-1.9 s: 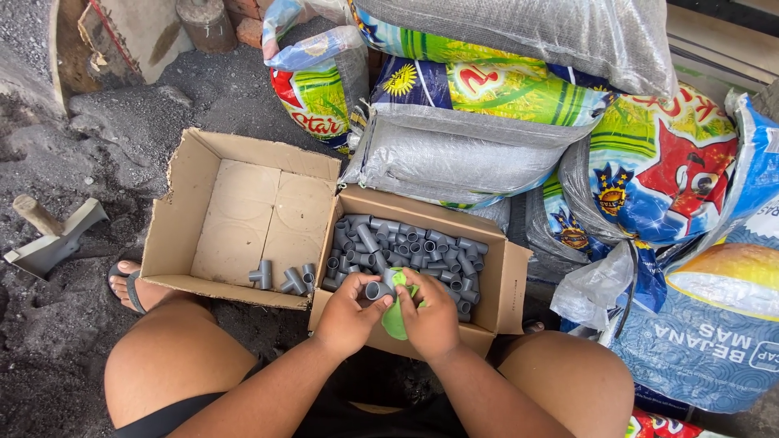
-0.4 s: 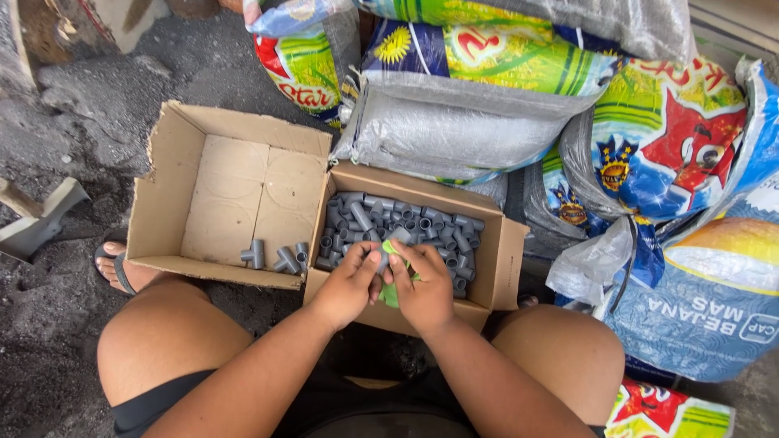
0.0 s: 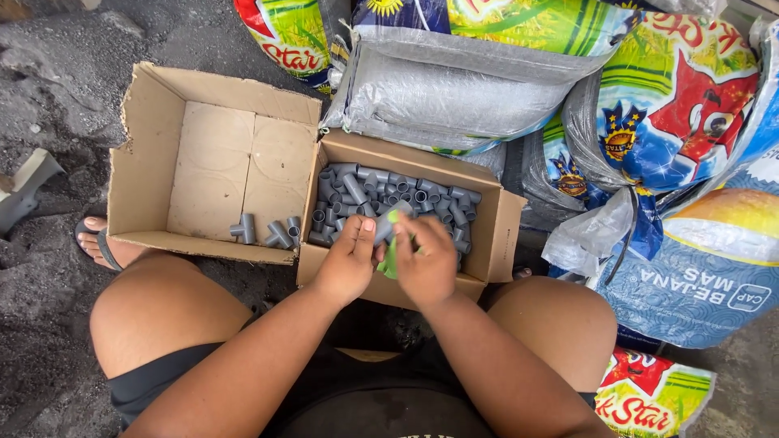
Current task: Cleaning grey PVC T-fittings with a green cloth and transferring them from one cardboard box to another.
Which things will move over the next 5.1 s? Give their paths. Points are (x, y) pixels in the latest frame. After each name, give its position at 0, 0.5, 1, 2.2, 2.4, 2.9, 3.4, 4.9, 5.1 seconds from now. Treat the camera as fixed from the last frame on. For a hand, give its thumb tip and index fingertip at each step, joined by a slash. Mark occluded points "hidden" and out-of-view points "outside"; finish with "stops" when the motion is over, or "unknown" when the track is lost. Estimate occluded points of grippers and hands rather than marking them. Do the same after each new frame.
green cloth: (392, 253) (393, 248) (403, 255) (391, 262) (392, 263) (394, 255) (393, 259) (405, 236) (389, 254)
grey PVC T-fitting: (388, 223) (387, 218) (385, 233) (382, 235) (384, 239) (377, 238) (374, 254) (367, 255) (369, 258)
left hand: (368, 220)/(381, 243) (356, 217)/(380, 227) (387, 248)/(389, 225) (382, 247)/(382, 218) (383, 250)/(385, 221) (370, 242)/(375, 216) (363, 235)/(373, 244) (368, 239)/(380, 247) (363, 231)/(370, 257)
right hand: (402, 228)/(398, 214) (381, 236)/(381, 230) (411, 226)/(409, 217) (401, 239)/(397, 234) (401, 243)/(395, 238) (396, 245)/(394, 239) (388, 244)/(378, 235) (379, 255)/(376, 244) (389, 245)/(384, 236)

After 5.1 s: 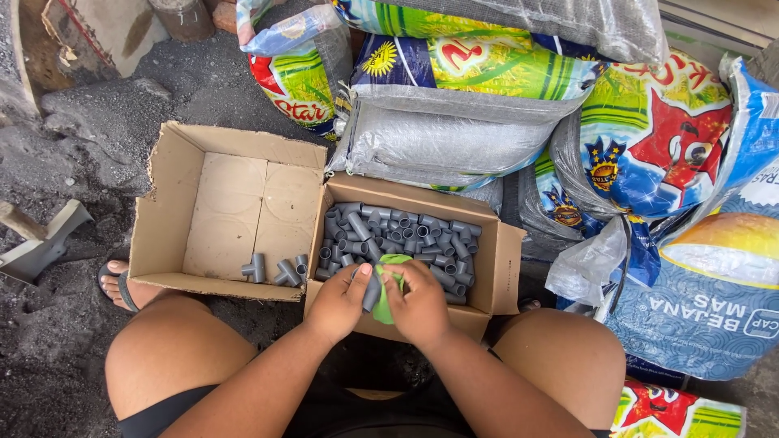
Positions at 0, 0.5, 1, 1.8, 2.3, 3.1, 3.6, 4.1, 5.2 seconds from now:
green cloth: (388, 285) (396, 264) (403, 269) (401, 273) stops
left hand: (364, 263)/(372, 288) (362, 260)/(374, 285) (365, 262)/(390, 272) (371, 269)/(377, 264) (359, 261)/(382, 266) (353, 262)/(377, 275) (354, 261)/(373, 259) (365, 264)/(379, 274) (358, 273)/(376, 299)
right hand: (388, 275)/(383, 268) (381, 285)/(378, 274) (368, 298)/(366, 294) (363, 304)/(357, 298) (375, 290)/(371, 283) (389, 279)/(389, 271) (364, 298)/(364, 290) (375, 291)/(378, 282) (382, 285)/(383, 280)

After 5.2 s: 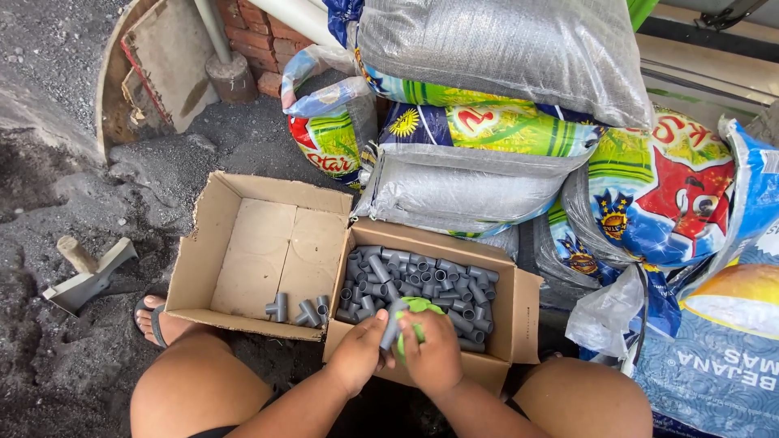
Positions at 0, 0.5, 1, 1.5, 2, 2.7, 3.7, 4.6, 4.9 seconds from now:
left hand: (382, 311)/(398, 337) (387, 321)/(396, 312) (385, 317)/(394, 322) (388, 322)/(393, 307) (394, 327)/(393, 307) (387, 317)/(388, 319) (385, 316)/(386, 311) (388, 320)/(390, 312) (392, 325)/(392, 307)
right hand: (404, 324)/(405, 320) (400, 329)/(402, 329) (395, 327)/(397, 328) (399, 326)/(399, 320) (403, 323)/(398, 309) (409, 319)/(405, 303) (404, 325)/(400, 318) (403, 319)/(399, 306) (404, 319)/(404, 310)

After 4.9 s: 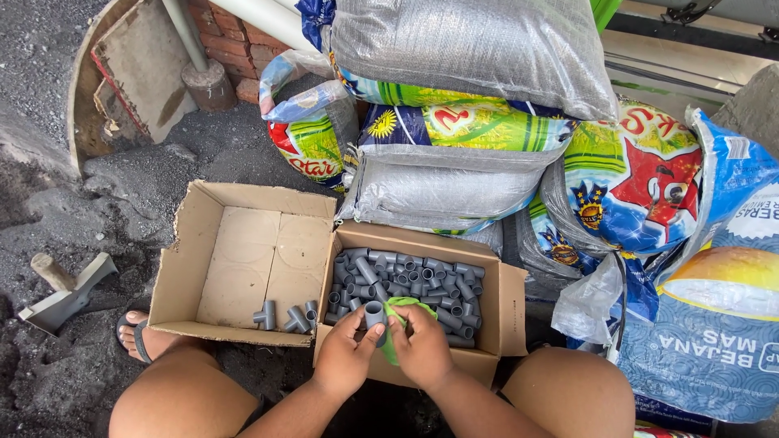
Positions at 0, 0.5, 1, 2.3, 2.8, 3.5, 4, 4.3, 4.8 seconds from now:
green cloth: (400, 319) (411, 314) (409, 313) (402, 313) (407, 311) (413, 314) (408, 315) (408, 316) (399, 335)
left hand: (379, 326)/(378, 308) (379, 329)/(369, 308) (380, 328)/(377, 310) (383, 346)/(392, 312) (384, 340)/(373, 308) (382, 345)/(379, 309) (366, 318)/(374, 313) (357, 311)/(373, 309) (381, 328)/(382, 298)
right hand: (391, 319)/(390, 310) (386, 331)/(388, 326) (392, 324)/(394, 321) (397, 329)/(388, 312) (382, 335)/(374, 319) (381, 342)/(367, 329) (392, 326)/(385, 310) (386, 334)/(382, 313) (388, 331)/(384, 320)

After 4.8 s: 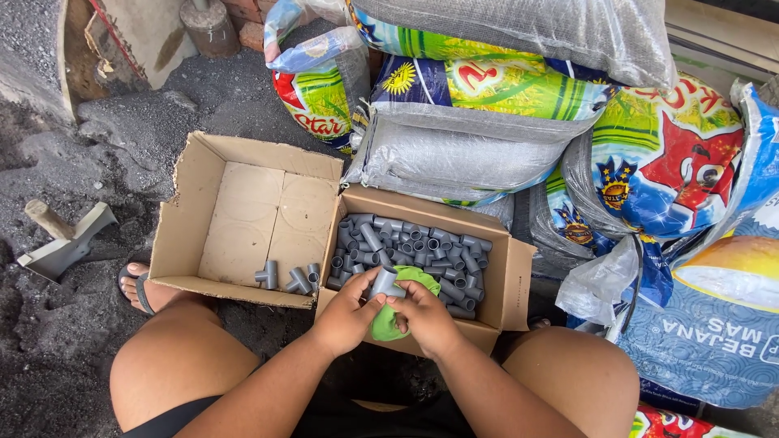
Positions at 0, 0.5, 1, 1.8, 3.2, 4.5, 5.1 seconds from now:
green cloth: (400, 304) (400, 308) (405, 285) (399, 302) (401, 282) (403, 272) (405, 288)
grey PVC T-fitting: (387, 286) (392, 294) (389, 292) (393, 279) (389, 266) (388, 279) (389, 277)
left hand: (382, 296)/(384, 266) (386, 308)/(394, 282) (387, 292)/(392, 289) (393, 294)/(380, 278) (390, 274)/(382, 250) (397, 272)/(396, 259) (403, 279)/(388, 266)
right hand: (389, 299)/(386, 288) (403, 281)/(397, 292) (396, 289)/(394, 277) (405, 284)/(405, 271) (408, 271)/(404, 249) (408, 269)/(400, 256) (412, 272)/(408, 264)

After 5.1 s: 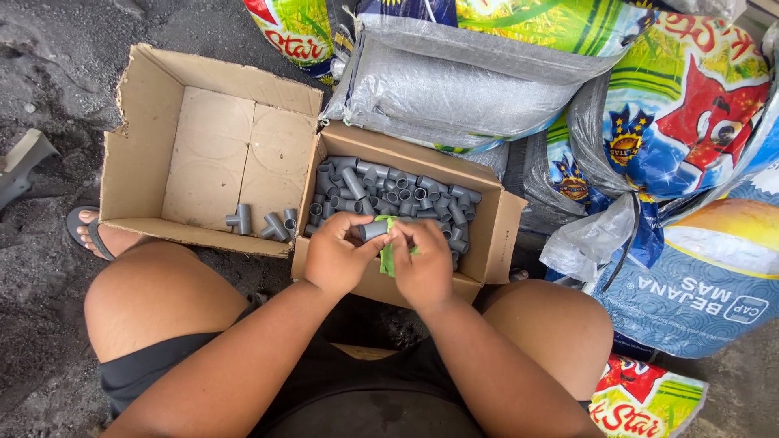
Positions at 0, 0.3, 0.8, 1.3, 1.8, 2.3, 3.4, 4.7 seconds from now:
green cloth: (388, 247) (388, 236) (357, 251) (334, 238) (341, 242) (394, 230) (422, 235) (385, 262)
grey PVC T-fitting: (371, 230) (379, 239) (353, 234) (278, 207) (286, 190) stops
grey PVC T-fitting: hidden hidden hidden hidden hidden hidden (367, 197) (358, 248)
left hand: (386, 237)/(370, 222) (371, 219)/(374, 235) (320, 223)/(323, 231) (237, 207)/(248, 221) (291, 210)/(286, 207) (355, 214)/(347, 203) (361, 195)/(360, 189) (341, 263)/(343, 241)
right hand: (397, 230)/(393, 221) (393, 231)/(391, 222) (351, 216)/(349, 213) (301, 203)/(296, 206) (322, 200)/(315, 205) (418, 181)/(415, 184) (454, 308)/(459, 329) (381, 239)/(377, 222)

